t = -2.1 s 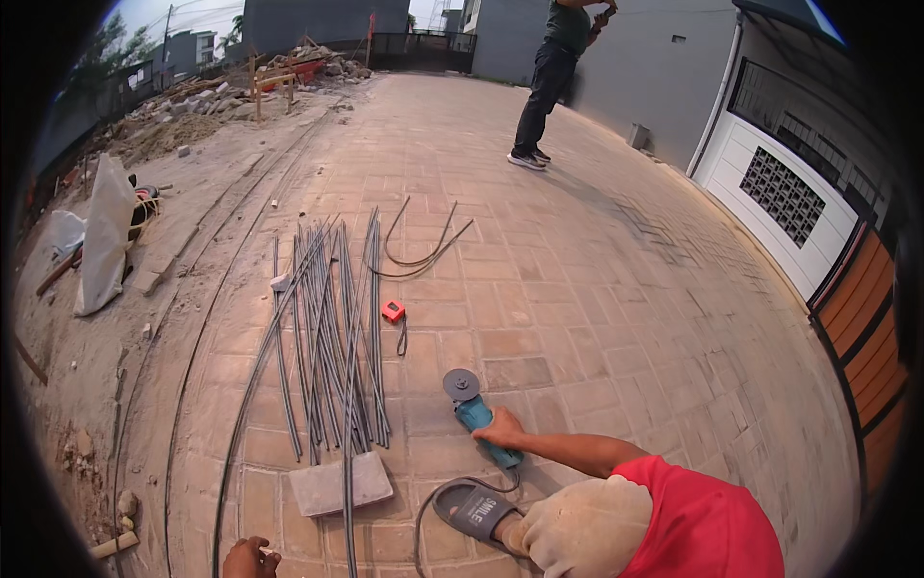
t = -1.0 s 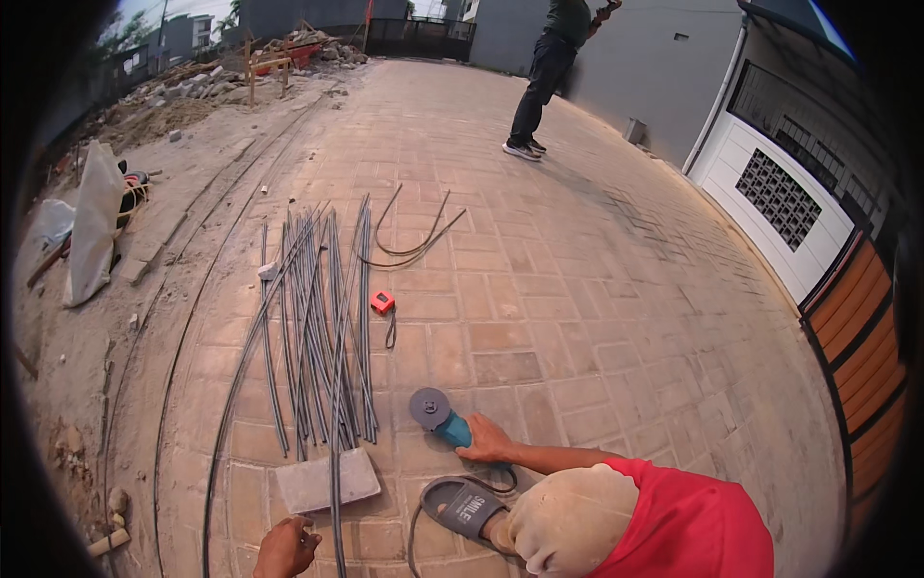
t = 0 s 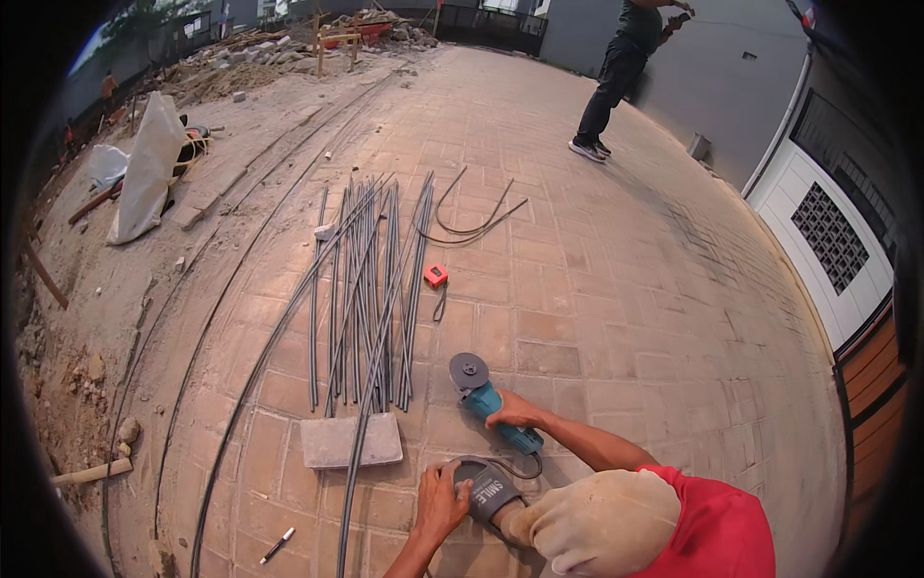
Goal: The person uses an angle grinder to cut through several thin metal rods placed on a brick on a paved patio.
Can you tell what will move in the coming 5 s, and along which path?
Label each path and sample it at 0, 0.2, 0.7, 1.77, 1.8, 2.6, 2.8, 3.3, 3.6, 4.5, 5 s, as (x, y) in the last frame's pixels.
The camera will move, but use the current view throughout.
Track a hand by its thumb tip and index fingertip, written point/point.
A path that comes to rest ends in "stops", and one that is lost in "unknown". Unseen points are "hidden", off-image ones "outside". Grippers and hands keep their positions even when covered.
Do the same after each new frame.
teal angle grinder: (487, 400) (475, 384) (469, 365) (476, 390) (478, 391) (475, 408) (473, 412) (469, 420) (469, 422) (458, 393) (465, 386)
left hand: (469, 486)/(457, 466) (474, 489)/(455, 459) (493, 462)/(480, 454) (374, 403)/(356, 354) (391, 402)/(376, 351) (433, 459)/(412, 412) (433, 474)/(408, 437) (484, 469)/(453, 445) (492, 471)/(452, 450) (486, 479)/(492, 455) (506, 453)/(502, 446)
right hand: (487, 425)/(487, 403) (477, 409)/(473, 390) (457, 384)/(458, 362) (468, 399)/(468, 401) (468, 401)/(469, 403) (466, 423)/(466, 418) (467, 429)/(467, 424) (458, 428)/(458, 427) (458, 432)/(459, 433) (446, 395)/(444, 399) (450, 391)/(454, 389)

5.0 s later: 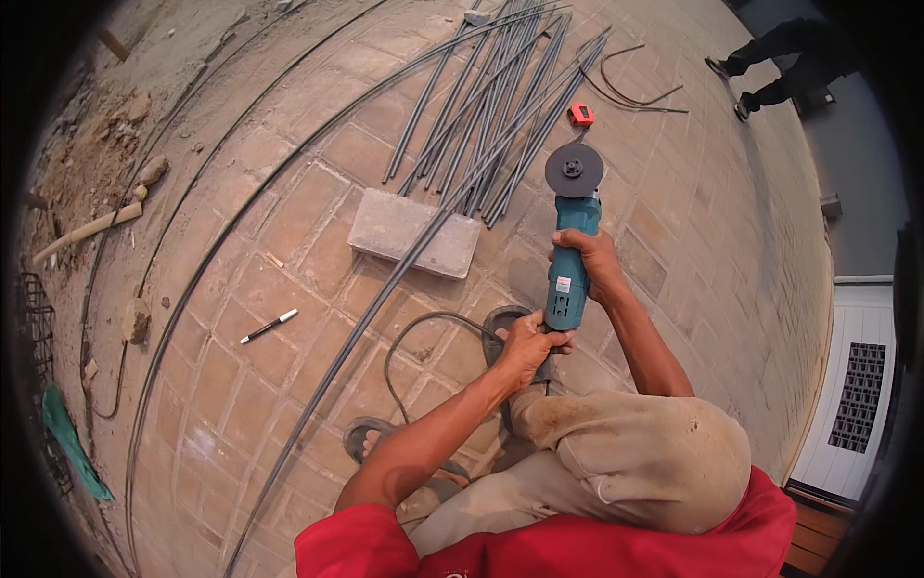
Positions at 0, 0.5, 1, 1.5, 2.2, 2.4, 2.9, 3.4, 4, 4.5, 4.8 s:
teal angle grinder: (573, 238) (555, 218) (523, 221) (522, 216) (522, 216) (521, 216) (520, 212) (519, 212) (520, 207) stops
left hand: (569, 332)/(568, 321) (420, 292)/(401, 263) (402, 279)/(386, 293) (404, 280)/(388, 292) stops
right hand: (560, 234)/(559, 235) (548, 238)/(557, 210) (521, 243)/(526, 206) (520, 242)/(532, 205) (521, 241)/(531, 205) (521, 241)/(532, 204) (519, 237)/(528, 197) (518, 235)/(519, 197) stops

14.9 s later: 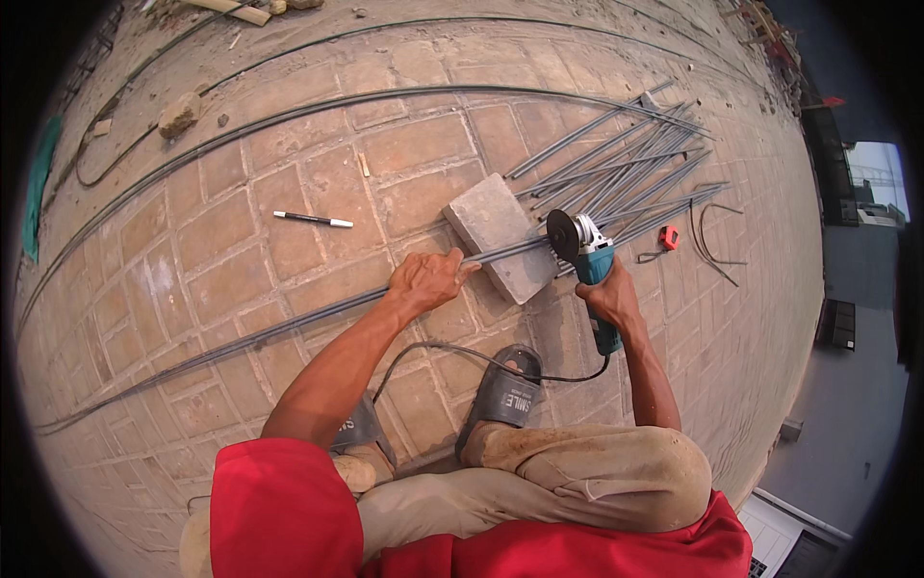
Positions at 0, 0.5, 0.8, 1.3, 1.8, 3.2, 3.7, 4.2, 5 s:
teal angle grinder: (593, 264) (593, 264) (592, 266) (592, 267) (599, 277) (634, 402) stops
pair of long steel rods: (308, 110) (308, 110) (308, 110) (308, 110) (308, 110) (333, 107) (328, 121) (341, 190) (345, 207)
left hand: (474, 269)/(449, 265) (473, 269)/(448, 264) (472, 270)/(447, 265) (474, 269)/(448, 264) (471, 271)/(447, 266) (346, 107)/(339, 98) (341, 119)/(331, 116) (353, 191)/(338, 187) (355, 204)/(343, 207)
right hand: (583, 286)/(601, 258) (584, 285)/(600, 258) (583, 288)/(600, 261) (583, 288)/(600, 262) (587, 294)/(600, 271) (637, 392)/(630, 391) stops

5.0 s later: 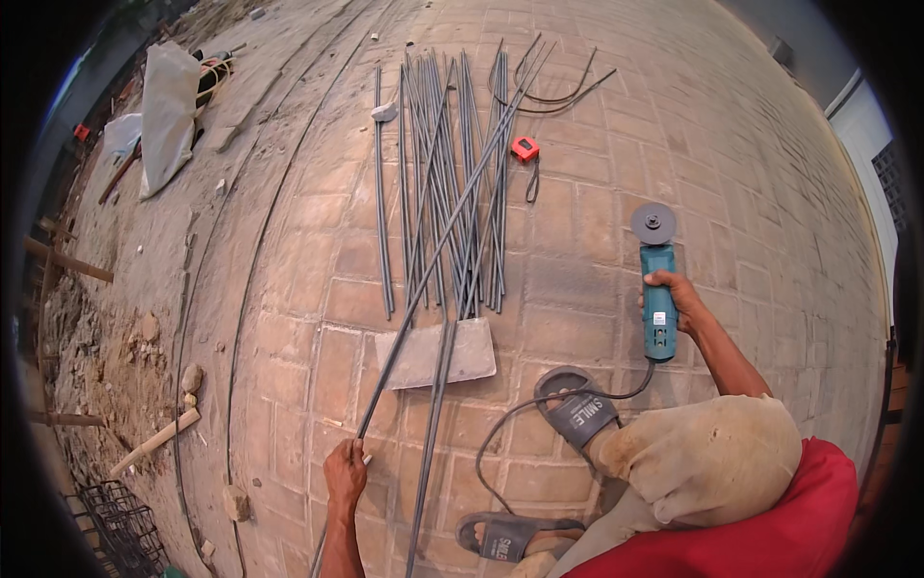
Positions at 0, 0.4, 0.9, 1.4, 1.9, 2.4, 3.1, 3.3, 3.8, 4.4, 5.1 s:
pair of long steel rods: (351, 458) (345, 458) (347, 457) (348, 461) (346, 465) (345, 464) (347, 446) (347, 446) (347, 446) (347, 446) (376, 373)
pair of short cut steel rods: (482, 217) (482, 217) (482, 217) (482, 217) (482, 217) (482, 217) (482, 217) (482, 217) (494, 193) stops
left hand: (358, 442)/(358, 449) (348, 443)/(349, 449) (350, 442)/(351, 449) (350, 447)/(350, 458) (347, 450)/(349, 462) (354, 452)/(351, 460) (380, 397)/(360, 388) (475, 296)/(461, 288) (481, 238)/(477, 239) (496, 225)/(487, 229) (453, 214)/(445, 224)

